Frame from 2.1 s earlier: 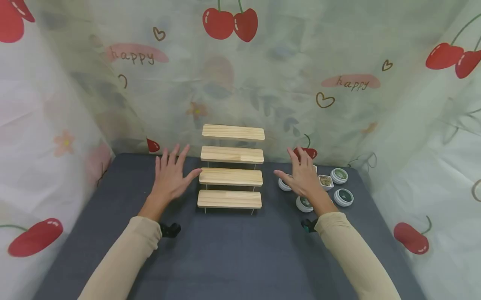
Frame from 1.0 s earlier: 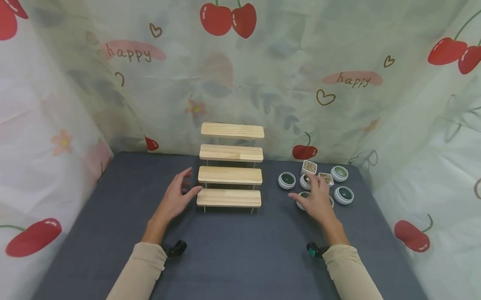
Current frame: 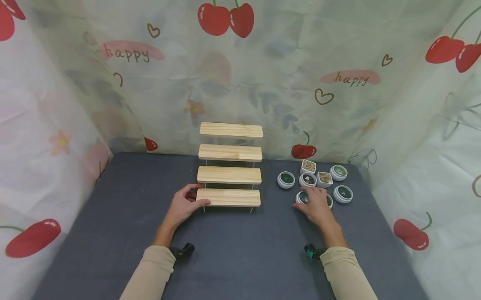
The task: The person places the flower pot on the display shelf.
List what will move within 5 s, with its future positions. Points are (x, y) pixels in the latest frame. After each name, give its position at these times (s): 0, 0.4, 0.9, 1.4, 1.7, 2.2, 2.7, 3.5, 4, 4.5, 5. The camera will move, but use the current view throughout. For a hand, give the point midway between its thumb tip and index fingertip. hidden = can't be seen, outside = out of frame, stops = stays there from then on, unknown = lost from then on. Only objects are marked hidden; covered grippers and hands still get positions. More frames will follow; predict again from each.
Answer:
round white pot with pale green succulent: (302, 198) (303, 198) (298, 193) (290, 184) (278, 181) (255, 181) (235, 184) (216, 194) stops
right hand: (296, 194) (296, 194) (290, 189) (281, 179) (271, 177) (248, 179) (232, 183) (214, 192) (214, 191) (216, 192) (234, 189)

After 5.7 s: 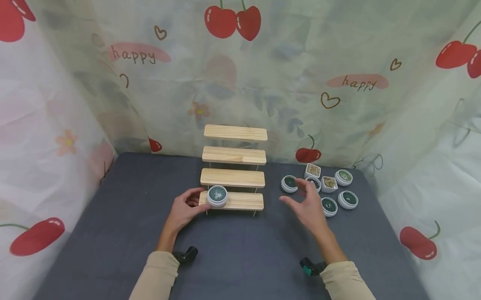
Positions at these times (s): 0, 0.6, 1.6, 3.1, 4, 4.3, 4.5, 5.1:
round white pot with dark green succulent: (328, 207) (328, 207) (327, 207) (252, 193) (241, 196) stops
right hand: (287, 188) (318, 194) (322, 202) (250, 191) (240, 195) (241, 195) (246, 192) (281, 176)

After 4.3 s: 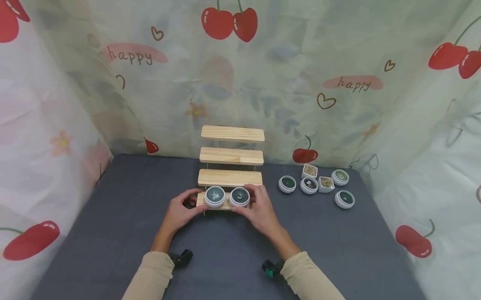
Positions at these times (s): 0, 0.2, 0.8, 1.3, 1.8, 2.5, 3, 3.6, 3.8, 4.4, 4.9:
round white pot with deep green plant: (287, 184) (287, 184) (287, 184) (287, 184) (287, 183) (283, 173) (266, 168) (231, 169) (224, 169) (217, 172) (216, 171)
right hand: (239, 196) (244, 193) (279, 177) (283, 178) (285, 180) (280, 169) (263, 165) (230, 168) (225, 168) (218, 170) (217, 170)

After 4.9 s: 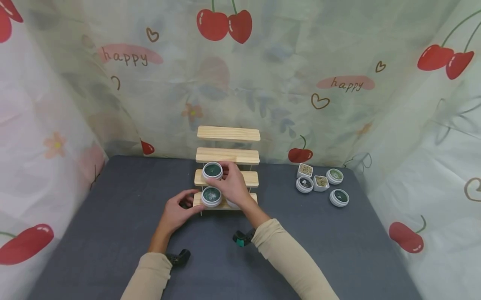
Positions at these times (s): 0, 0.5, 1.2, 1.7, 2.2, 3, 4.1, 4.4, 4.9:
round white pot with dark speckled plant: (304, 184) (304, 184) (304, 184) (304, 184) (304, 184) (302, 183) (299, 178) (292, 172) (268, 166)
right hand: (214, 170) (229, 168) (272, 170) (294, 177) (299, 179) (298, 178) (295, 175) (287, 169) (265, 163)

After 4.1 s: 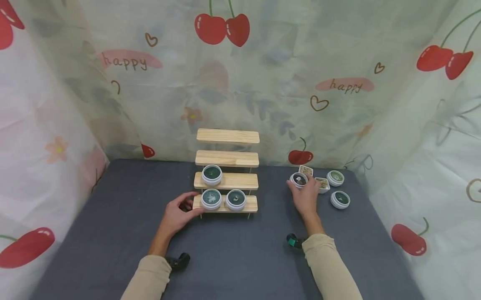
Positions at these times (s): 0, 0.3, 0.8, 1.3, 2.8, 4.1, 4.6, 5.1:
round white pot with dark speckled plant: (298, 180) (291, 174) (267, 168) (247, 171) (238, 175) stops
right hand: (295, 177) (287, 171) (265, 165) (245, 170) (240, 174) (320, 182) (339, 190) (340, 196)

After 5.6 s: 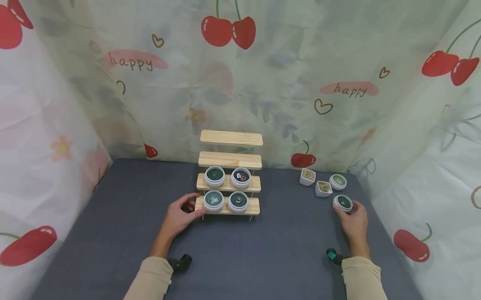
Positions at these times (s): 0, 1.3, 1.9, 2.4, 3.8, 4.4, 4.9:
round white pot with dark green succulent: (343, 203) (306, 164) (261, 156) (235, 151) (217, 152) stops
right hand: (342, 202) (307, 163) (262, 156) (237, 151) (220, 151) (243, 153) (275, 161)

